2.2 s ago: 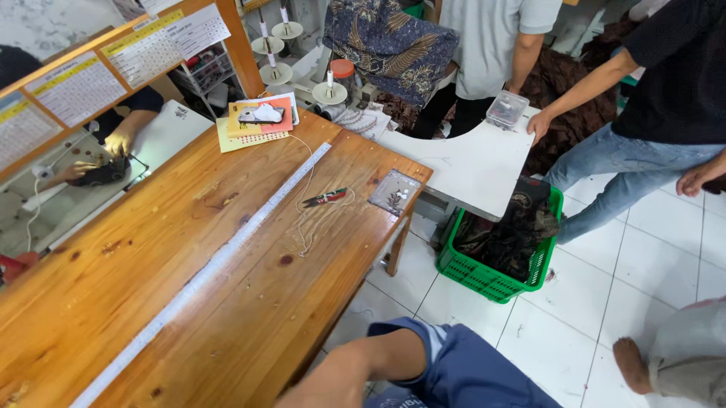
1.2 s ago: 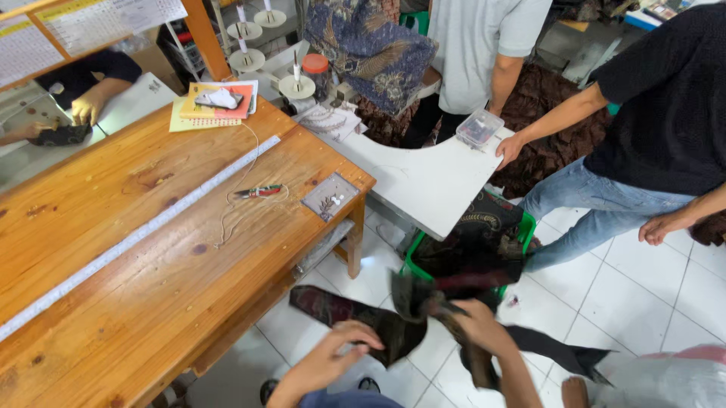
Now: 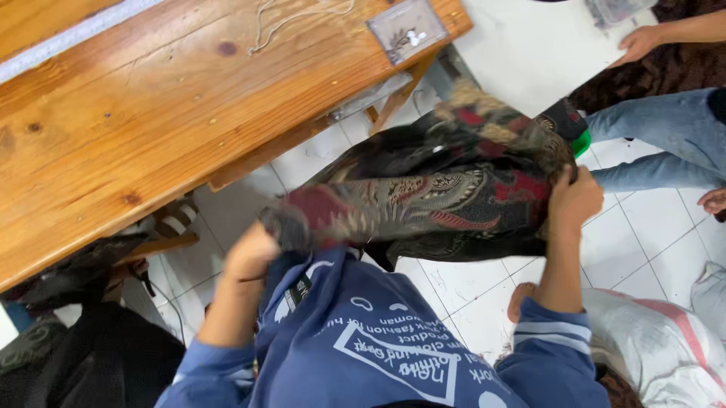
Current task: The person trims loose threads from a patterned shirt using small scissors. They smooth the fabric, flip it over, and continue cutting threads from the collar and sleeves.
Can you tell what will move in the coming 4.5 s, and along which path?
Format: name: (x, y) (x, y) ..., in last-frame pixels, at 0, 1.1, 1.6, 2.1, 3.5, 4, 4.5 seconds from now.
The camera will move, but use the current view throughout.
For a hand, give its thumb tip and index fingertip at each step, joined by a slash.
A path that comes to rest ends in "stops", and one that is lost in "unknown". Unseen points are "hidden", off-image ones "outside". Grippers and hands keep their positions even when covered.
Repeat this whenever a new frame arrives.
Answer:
black, red and gold patterned shirt: (437, 193) (13, 71) outside (11, 60) outside outside outside
left hand: (311, 216)/(318, 205) outside outside outside outside outside outside
right hand: (558, 165)/(567, 170) outside (56, 33)/outside outside unknown

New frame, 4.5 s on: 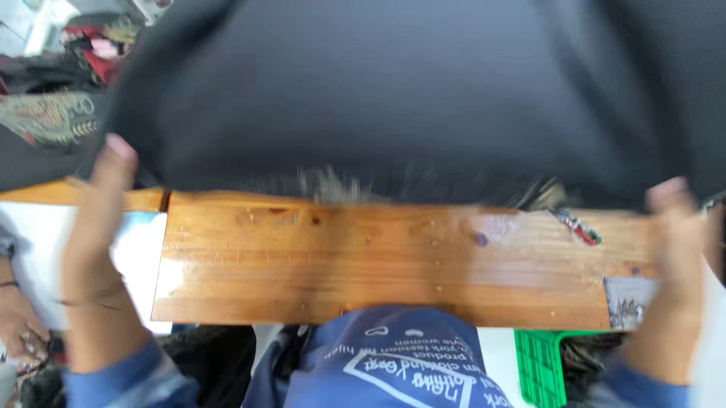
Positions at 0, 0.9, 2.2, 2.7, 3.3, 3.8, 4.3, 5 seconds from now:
black, red and gold patterned shirt: (403, 102) (389, 215) (400, 209) (414, 203) (431, 195) (441, 210) (445, 205) (432, 223)
left hand: (112, 139)/(136, 127) (341, 330)/(354, 307) (449, 255)/(451, 258) unknown
right hand: (677, 179)/(676, 150) (460, 309)/(453, 300) (535, 118)/(542, 121) unknown

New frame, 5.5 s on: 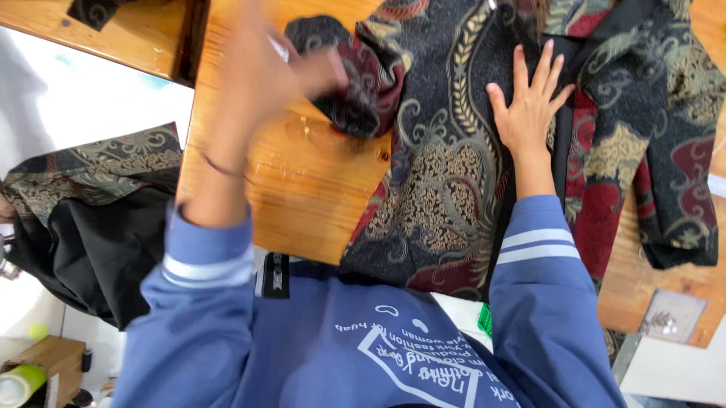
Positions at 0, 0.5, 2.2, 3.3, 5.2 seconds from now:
black, red and gold patterned shirt: (505, 142) (503, 99) (473, 161) (458, 192) (454, 187)
left hand: (329, 89)/(291, 26) outside (396, 91)/(389, 70) (366, 293)/(379, 238) unknown
right hand: (489, 88)/(522, 47) (514, 62)/(560, 28) (508, 114)/(539, 75) (450, 301)/(449, 300) (462, 318)/(454, 318)

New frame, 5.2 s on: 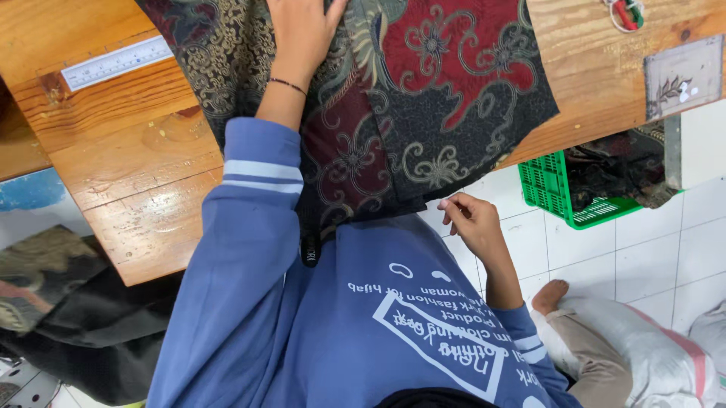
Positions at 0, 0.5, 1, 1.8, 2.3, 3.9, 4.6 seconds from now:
black, red and gold patterned shirt: (363, 79) (368, 93) (360, 91) outside (340, 1) (361, 17) (370, 27)
right hand: (445, 204)/(440, 208) (444, 201)/(446, 210) (443, 217)/(446, 222) (549, 147)/(555, 143) (506, 72)/(513, 55) (490, 35)/(490, 25) (461, 197)/(462, 208)

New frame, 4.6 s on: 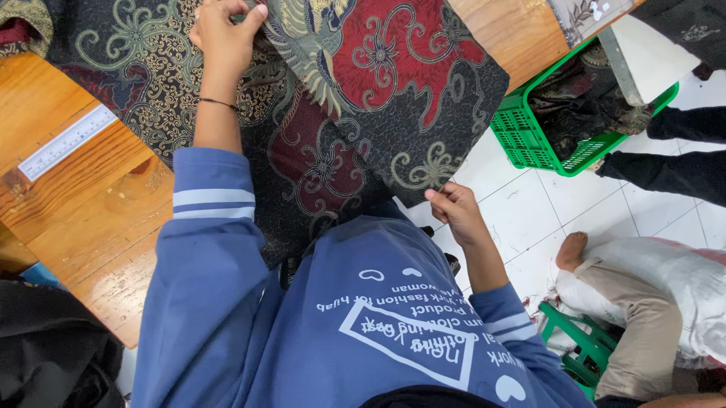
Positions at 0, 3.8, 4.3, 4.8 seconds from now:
black, red and gold patterned shirt: (301, 74) (288, 92) (282, 84) (276, 76)
right hand: (432, 191)/(437, 200) (426, 174)/(420, 177) (427, 184)/(418, 185) (393, 188)/(392, 187)

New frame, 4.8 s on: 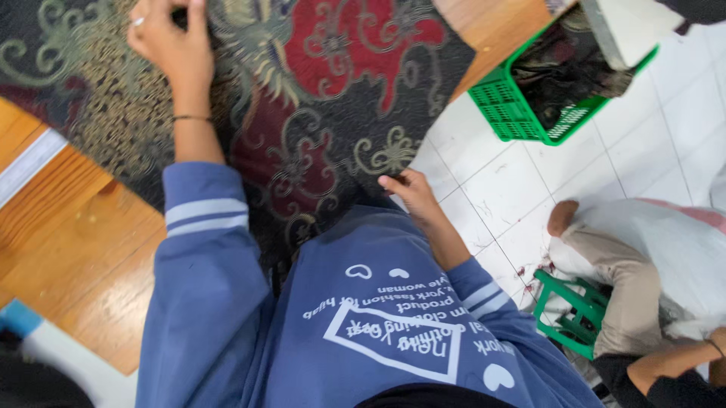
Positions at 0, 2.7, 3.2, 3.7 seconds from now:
black, red and gold patterned shirt: (244, 74) (189, 31) (189, 31) (184, 6)
green plastic basket of fabric: (556, 82) (529, 126) (513, 125) (513, 125)
right hand: (383, 180)/(381, 178) (431, 175)/(446, 156) (396, 210)/(406, 197) (446, 234)/(457, 228)

